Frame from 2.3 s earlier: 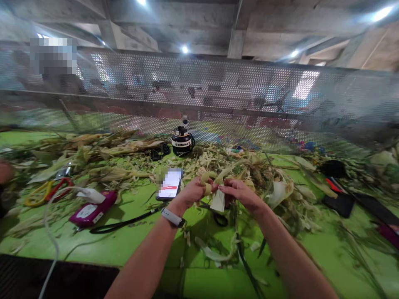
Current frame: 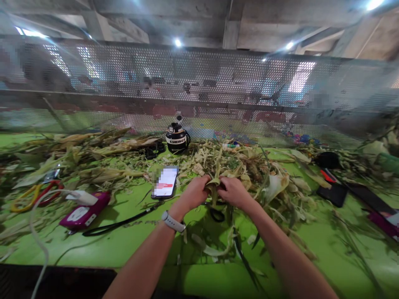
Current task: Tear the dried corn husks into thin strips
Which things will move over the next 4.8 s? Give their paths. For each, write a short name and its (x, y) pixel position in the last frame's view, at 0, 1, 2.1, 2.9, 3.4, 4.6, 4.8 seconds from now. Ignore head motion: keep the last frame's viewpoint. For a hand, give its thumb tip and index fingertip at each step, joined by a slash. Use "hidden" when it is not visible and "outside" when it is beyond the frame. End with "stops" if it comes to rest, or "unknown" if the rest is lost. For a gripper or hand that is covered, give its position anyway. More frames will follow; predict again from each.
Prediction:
pale dried corn husk: (214, 186) (169, 164) (212, 185) (211, 181) (204, 181) (203, 197) (209, 195)
left hand: (206, 190)/(212, 187) (179, 162)/(177, 170) (215, 188)/(218, 185) (217, 193)/(217, 189) (213, 192)/(212, 189) (213, 177)/(216, 191) (214, 178)/(217, 200)
right hand: (219, 188)/(218, 189) (282, 156)/(285, 164) (216, 181)/(221, 182) (221, 173)/(226, 178) (261, 158)/(266, 155) (212, 195)/(207, 187) (217, 195)/(211, 184)

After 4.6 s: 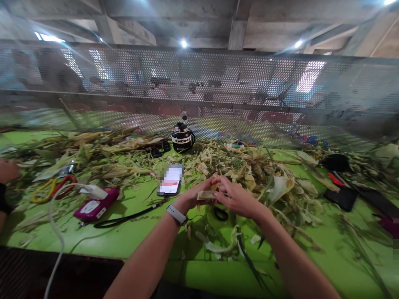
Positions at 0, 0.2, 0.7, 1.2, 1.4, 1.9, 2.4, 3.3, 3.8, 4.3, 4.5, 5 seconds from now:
pale dried corn husk: (207, 195) (213, 194) (222, 173) (209, 175) (182, 160) (197, 166) (204, 167) (201, 167) (209, 175) (208, 175) (208, 175) (201, 182)
black-handled scissors: (218, 211) (218, 211) (218, 211) (218, 211) (218, 211) (216, 203) (219, 201) (241, 182) (228, 184) (228, 184) (227, 183) (227, 181)
left hand: (218, 177)/(220, 191) (218, 177)/(221, 199) (209, 172)/(213, 168) (202, 162)/(203, 162) (186, 155)/(187, 157) (204, 164)/(204, 168) (209, 167)/(209, 173) (206, 165)/(205, 172) (214, 173)/(211, 179) (214, 173)/(211, 179) (213, 172)/(209, 180) (211, 169)/(212, 170)
right hand: (216, 194)/(212, 186) (221, 195)/(215, 184) (226, 176)/(232, 181) (213, 181)/(218, 185) (222, 185)/(223, 185) (225, 205)/(227, 204) (229, 207)/(226, 199) (236, 186)/(241, 185) (223, 191)/(229, 191) (222, 190)/(230, 191) (221, 189)/(231, 190) (228, 187)/(233, 188)

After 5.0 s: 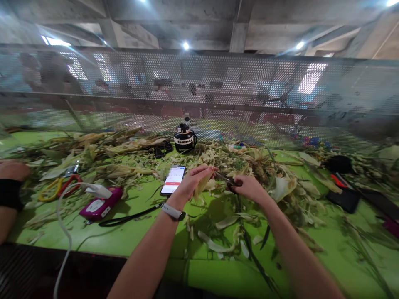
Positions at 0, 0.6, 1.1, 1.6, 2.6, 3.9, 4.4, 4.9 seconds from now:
pale dried corn husk: (203, 182) (205, 177) (181, 167) (195, 170) (216, 179) (210, 184) (201, 184) (208, 184)
black-handled scissors: (229, 181) (227, 191) (221, 176) stops
left hand: (213, 170)/(214, 171) (205, 163)/(208, 160) (174, 152)/(177, 148) (194, 156)/(195, 154) (217, 170)/(219, 168) (210, 165)/(211, 163) (198, 158)/(198, 158) (206, 165)/(207, 163)
right hand: (230, 187)/(235, 188) (226, 185)/(224, 183) (223, 213)/(225, 211) (228, 204)/(230, 203) (216, 182)/(218, 183) (209, 193)/(210, 193) (216, 206)/(209, 213) (216, 189)/(212, 190)

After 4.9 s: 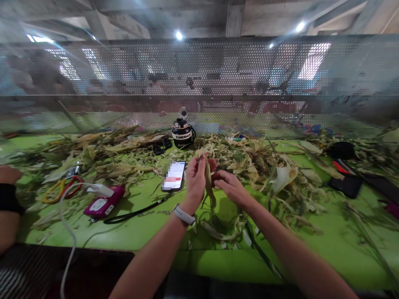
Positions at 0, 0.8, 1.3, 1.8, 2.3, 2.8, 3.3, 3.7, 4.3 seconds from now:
pale dried corn husk: (208, 178) (212, 176) (212, 178) (208, 174) (207, 177) (202, 181) (207, 175) (204, 174) (194, 179)
left hand: (205, 158)/(206, 157) (211, 161)/(214, 158) (210, 161)/(212, 157) (207, 160)/(208, 156) (205, 158)/(207, 155) (200, 155)/(202, 154) (205, 159)/(207, 157) (203, 158)/(203, 156) (186, 152)/(189, 153)
right hand: (216, 183)/(212, 183) (221, 183)/(218, 184) (218, 183)/(220, 190) (217, 186)/(218, 190) (212, 193)/(212, 195) (212, 202)/(211, 204) (215, 174)/(213, 179) (205, 185)/(202, 186) (200, 196)/(204, 201)

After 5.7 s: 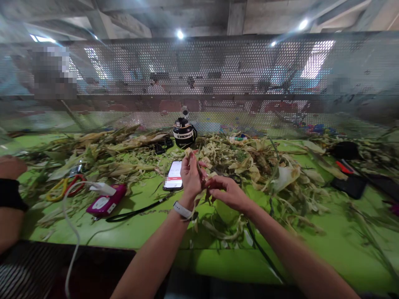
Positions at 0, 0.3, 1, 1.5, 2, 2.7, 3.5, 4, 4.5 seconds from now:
pale dried corn husk: (199, 174) (201, 174) (201, 174) (201, 177) (200, 176) (220, 163) (221, 168) (220, 165) (213, 154)
left hand: (194, 152)/(197, 153) (198, 154)/(199, 154) (199, 155)/(200, 153) (196, 154)/(197, 156) (192, 157)/(195, 156) (210, 163)/(218, 174) (225, 171)/(225, 174) (225, 172)/(225, 176) (207, 161)/(208, 164)
right hand: (211, 195)/(206, 190) (208, 193)/(210, 194) (204, 192)/(208, 192) (206, 196)/(207, 198) (205, 193)/(210, 198) (221, 173)/(222, 176) (219, 175)/(221, 177) (218, 174)/(218, 178) (215, 180)/(216, 186)

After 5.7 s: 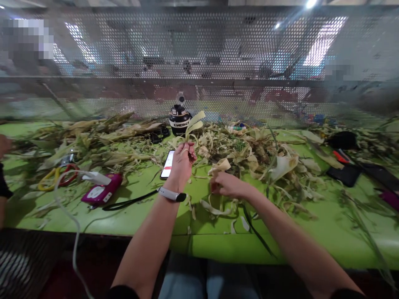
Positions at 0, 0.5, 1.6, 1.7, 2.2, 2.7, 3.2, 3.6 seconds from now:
pale dried corn husk: (193, 129) (228, 152) (235, 162) (233, 163) (283, 214) (234, 173) (221, 190) (266, 200)
left hand: (191, 143)/(193, 145) (216, 162)/(216, 163) (229, 169)/(225, 175) (228, 170)/(221, 177) (256, 197)/(251, 203) (219, 169)/(212, 174) (219, 175)/(215, 178) (239, 186)/(235, 193)
right hand: (213, 192)/(213, 191) (225, 160)/(226, 158) (247, 157)/(240, 158) (250, 162)/(245, 166) (244, 159)/(241, 158) (223, 194)/(222, 195) (227, 192)/(219, 192) (228, 169)/(231, 172)

